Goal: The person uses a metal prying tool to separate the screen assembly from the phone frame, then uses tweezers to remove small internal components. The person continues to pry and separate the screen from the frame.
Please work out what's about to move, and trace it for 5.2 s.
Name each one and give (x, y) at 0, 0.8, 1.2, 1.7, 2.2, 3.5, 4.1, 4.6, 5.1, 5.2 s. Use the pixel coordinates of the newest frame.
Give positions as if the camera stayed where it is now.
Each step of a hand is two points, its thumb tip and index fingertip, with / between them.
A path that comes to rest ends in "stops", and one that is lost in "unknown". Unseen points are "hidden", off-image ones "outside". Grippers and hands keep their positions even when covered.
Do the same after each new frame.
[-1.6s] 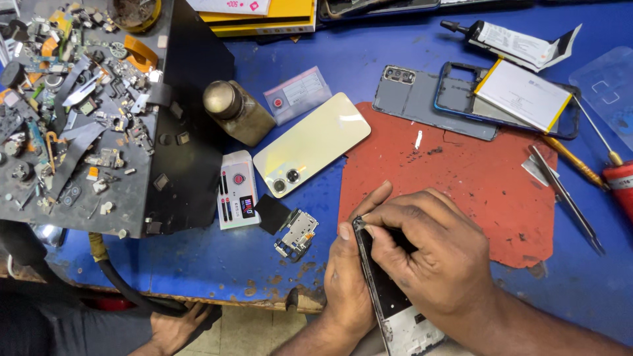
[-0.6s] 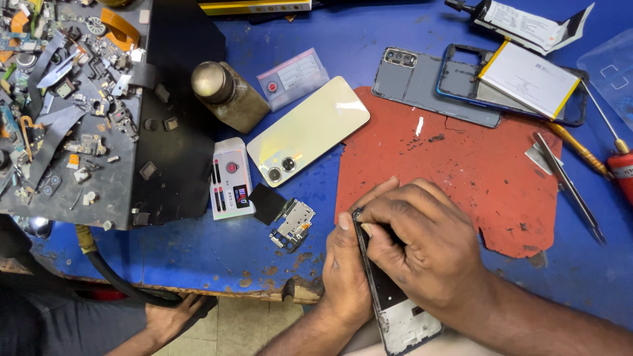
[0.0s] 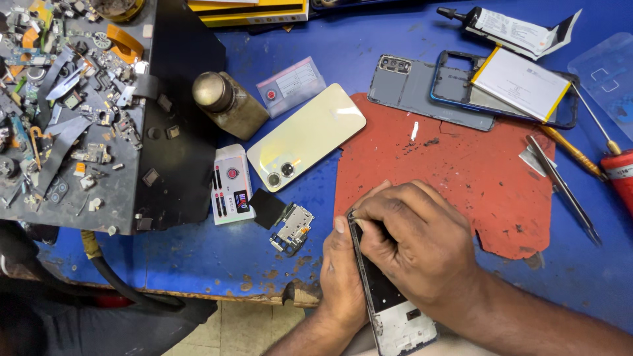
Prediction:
phone frame with black and silver inner plate: (388, 289) (389, 293) (390, 293) (389, 294) (394, 259) (429, 225) (434, 214) (429, 210) stops
thin metal prying blade: (354, 217) (359, 221) (361, 221) (361, 235) hidden hidden (456, 180) (443, 166) stops
left hand: (336, 218)/(383, 194) (340, 214)/(390, 195) (341, 214)/(390, 194) (339, 216)/(391, 198) (333, 267)/(357, 198) (437, 306)/(430, 263) (454, 303)/(436, 251) (445, 296)/(429, 251) stops
right hand: (360, 225)/(366, 211) (366, 230)/(370, 217) (369, 226)/(376, 213) (368, 239)/(368, 225) (512, 178)/(506, 158) (519, 226)/(515, 212) (467, 191)/(467, 178) (454, 173)/(455, 162) (452, 175)/(453, 162) (450, 177)/(453, 163)

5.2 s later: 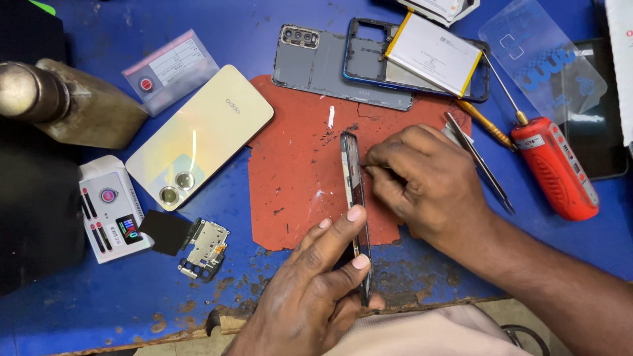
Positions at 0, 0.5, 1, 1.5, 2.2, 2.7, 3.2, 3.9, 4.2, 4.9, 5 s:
thin metal prying blade: (363, 166) (364, 172) (366, 176) (366, 182) (366, 191) (366, 181) (366, 191) (367, 195) (366, 188) (369, 203) (369, 206)
right hand: (374, 176)/(374, 161) (375, 181)/(376, 166) (376, 186)/(375, 169) (376, 194)/(373, 177) (377, 199)/(375, 180) (378, 191)/(377, 174) (377, 200)/(375, 181) (377, 206)/(375, 184) (378, 199)/(377, 180) (379, 224)/(380, 205) (380, 216)/(381, 199)

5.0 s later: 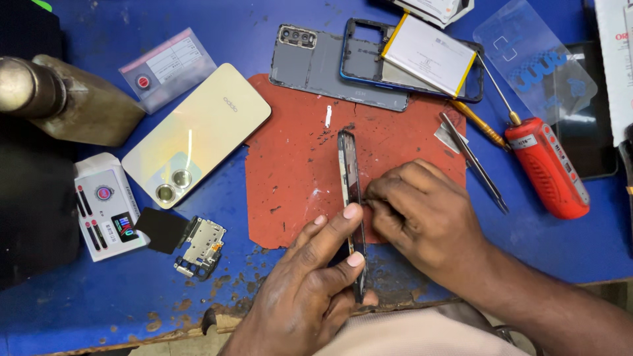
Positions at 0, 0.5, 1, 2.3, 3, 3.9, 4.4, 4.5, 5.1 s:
phone frame with black and silver inner plate: (353, 214) (354, 218) (356, 224) stops
thin metal prying blade: (363, 201) hidden hidden (372, 262) stops
left hand: (376, 298)/(355, 261) (377, 300)/(358, 265) (379, 304)/(358, 273) (373, 301)/(360, 277) (376, 302)/(362, 275) (378, 305)/(364, 275) (376, 302)/(360, 278) (376, 301)/(360, 277) (379, 304)/(366, 275)
right hand: (373, 211)/(374, 195) (376, 225)/(376, 209) (378, 251)/(379, 231) (384, 279)/(383, 257) (383, 273)/(385, 255) (382, 280)/(385, 263) (384, 274)/(386, 259) (383, 276)/(384, 258) (383, 288)/(386, 270)

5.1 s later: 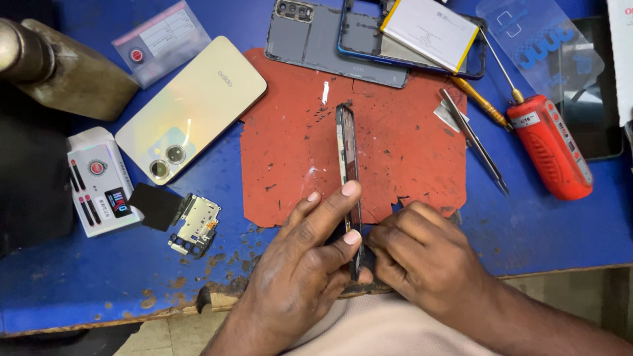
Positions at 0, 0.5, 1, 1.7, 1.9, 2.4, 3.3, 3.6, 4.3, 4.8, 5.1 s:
phone frame with black and silver inner plate: (350, 192) (350, 191) (349, 192) (351, 189) (367, 205) (451, 264) (422, 244) (430, 259) (396, 253) (411, 246) (409, 272)
thin metal prying blade: (365, 230) (367, 229) (366, 232) hidden hidden hidden hidden hidden (451, 194) stops
left hand: (368, 271)/(353, 238) (367, 271)/(351, 239) (364, 269)/(348, 242) (374, 282)/(362, 255) (372, 314)/(337, 268) (428, 341)/(411, 287) (384, 333)/(330, 155) (357, 341)/(334, 155) (356, 295)/(384, 150) (362, 278)/(394, 147) (357, 290)/(396, 159)
right hand: (373, 257)/(375, 238) (376, 245)/(378, 227) (376, 248)/(377, 229) (416, 234)/(411, 222) (441, 224)/(446, 207) (487, 253)/(476, 228) (432, 280)/(455, 232) (528, 189)/(562, 144) (478, 140)/(500, 119) (426, 214)/(427, 179) (408, 228)/(407, 199)

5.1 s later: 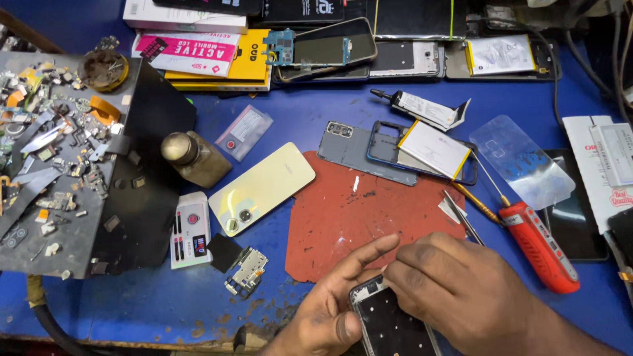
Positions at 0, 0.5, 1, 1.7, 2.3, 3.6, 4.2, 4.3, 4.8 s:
phone frame with black and silver inner plate: (393, 321) (393, 329) (369, 319) (358, 326) (345, 323) (378, 334) (360, 309) (358, 304) (349, 289)
thin metal prying blade: (438, 274) (438, 274) (438, 274) (430, 282) (450, 263) (363, 268) (338, 323) (336, 339) (329, 345)
left hand: (352, 317)/(394, 241) (354, 316)/(392, 246) (317, 298)/(379, 240) (309, 274)/(375, 242) (304, 247)/(361, 241) (336, 262)/(386, 236) (319, 245)/(367, 223) (316, 238)/(366, 218) (306, 225)/(355, 208)
right hand: (395, 291)/(392, 268) (399, 293)/(400, 268) (466, 243)/(475, 220) (440, 293)/(451, 282) (458, 269)/(465, 258) (372, 268)/(375, 255) (348, 330)/(349, 314) (348, 346)/(345, 329) (341, 350)/(340, 335)

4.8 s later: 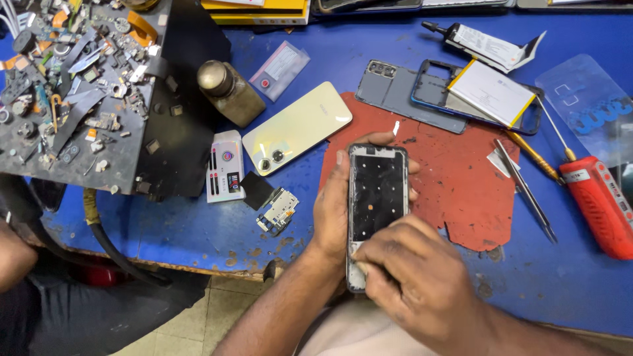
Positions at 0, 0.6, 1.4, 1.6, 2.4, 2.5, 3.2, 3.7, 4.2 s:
phone frame with black and silver inner plate: (377, 216) (378, 217) (387, 209) (378, 205) (368, 201) (367, 201) (370, 216) (363, 216) (366, 209)
thin metal prying blade: (354, 259) (387, 232) (428, 199) (402, 187) (389, 192) (389, 200) (392, 214) (388, 220) (398, 195)
left hand: (337, 149)/(390, 136) (335, 148)/(386, 138) (390, 240)/(405, 201) (384, 231)/(390, 194) (371, 223)/(379, 194) (372, 222)/(376, 195) (384, 253)/(379, 221) (378, 245)/(369, 233) (377, 254)/(369, 256)
right hand: (365, 267)/(365, 252) (375, 305)/(357, 287) (446, 209)/(439, 194) (412, 197)/(411, 183) (396, 205)/(396, 188) (396, 213)/(397, 195) (406, 226)/(405, 216) (398, 235)/(398, 215) (410, 207)/(409, 192)

